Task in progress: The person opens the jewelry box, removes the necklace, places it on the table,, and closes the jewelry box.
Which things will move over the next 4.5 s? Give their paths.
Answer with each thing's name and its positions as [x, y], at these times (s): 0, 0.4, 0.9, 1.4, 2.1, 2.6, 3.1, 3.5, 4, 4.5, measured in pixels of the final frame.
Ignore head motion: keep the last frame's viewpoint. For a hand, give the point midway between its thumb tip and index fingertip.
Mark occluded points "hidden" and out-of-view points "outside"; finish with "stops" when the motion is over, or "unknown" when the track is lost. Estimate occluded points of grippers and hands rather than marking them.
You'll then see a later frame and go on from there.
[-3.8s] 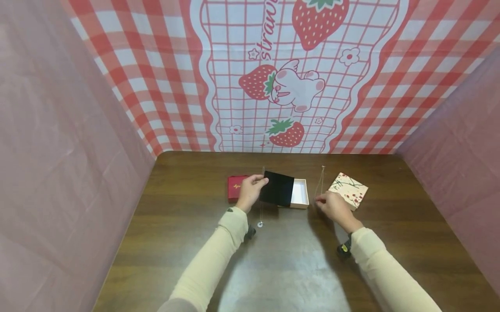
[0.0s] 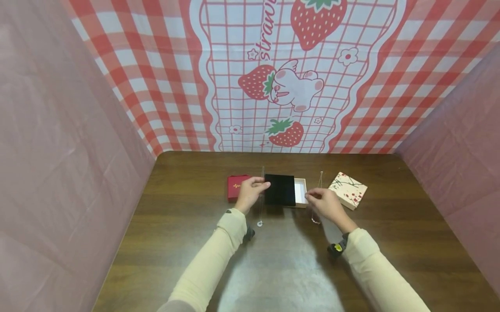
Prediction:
black foam insert: [280, 190] [281, 191] [282, 192] [286, 191] [289, 186] [294, 187] [293, 189] stops
left hand: [273, 182] [274, 182] [276, 183] [279, 183] [282, 180] [286, 183] [285, 185] [285, 187] [287, 187] [289, 190]
right hand: [310, 195] [308, 190] [304, 188] [303, 187] [306, 182] [310, 183] [310, 183] [309, 184] [307, 186] [304, 191]

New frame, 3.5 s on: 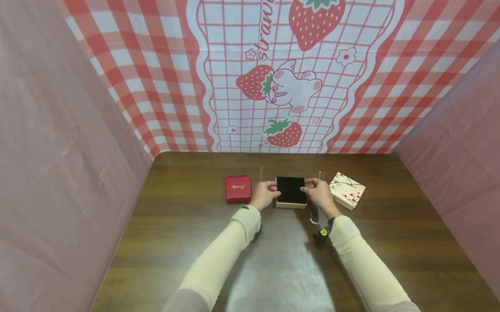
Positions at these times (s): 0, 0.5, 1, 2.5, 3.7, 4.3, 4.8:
right hand: [307, 185] [305, 187] [302, 192] [299, 194] [308, 189] [315, 185] [321, 184]

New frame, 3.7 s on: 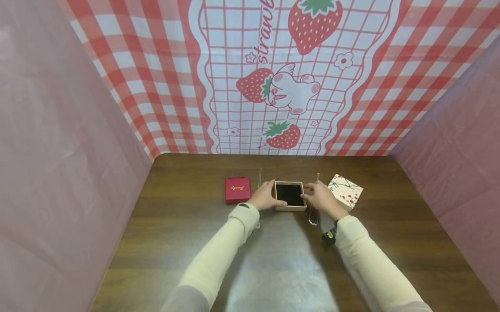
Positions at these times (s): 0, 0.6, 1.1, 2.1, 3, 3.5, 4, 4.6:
cream floral box lid: [345, 191] [345, 191] [345, 191] [340, 191] [340, 192] [340, 192] [340, 193] [332, 188]
right hand: [307, 190] [313, 187] [319, 185] [337, 185] [345, 190] [348, 193] [348, 195] [339, 189]

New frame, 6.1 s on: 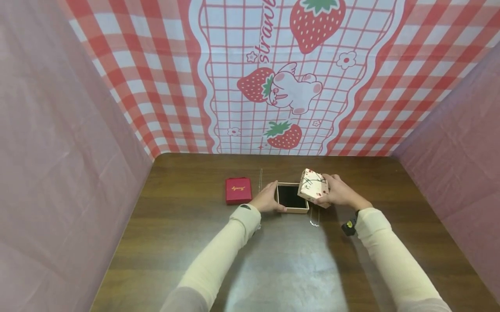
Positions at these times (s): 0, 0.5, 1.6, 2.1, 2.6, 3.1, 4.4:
cream floral box lid: [314, 187] [310, 188] [297, 191] [294, 192] stops
right hand: [321, 188] [317, 188] [306, 191] [302, 192] stops

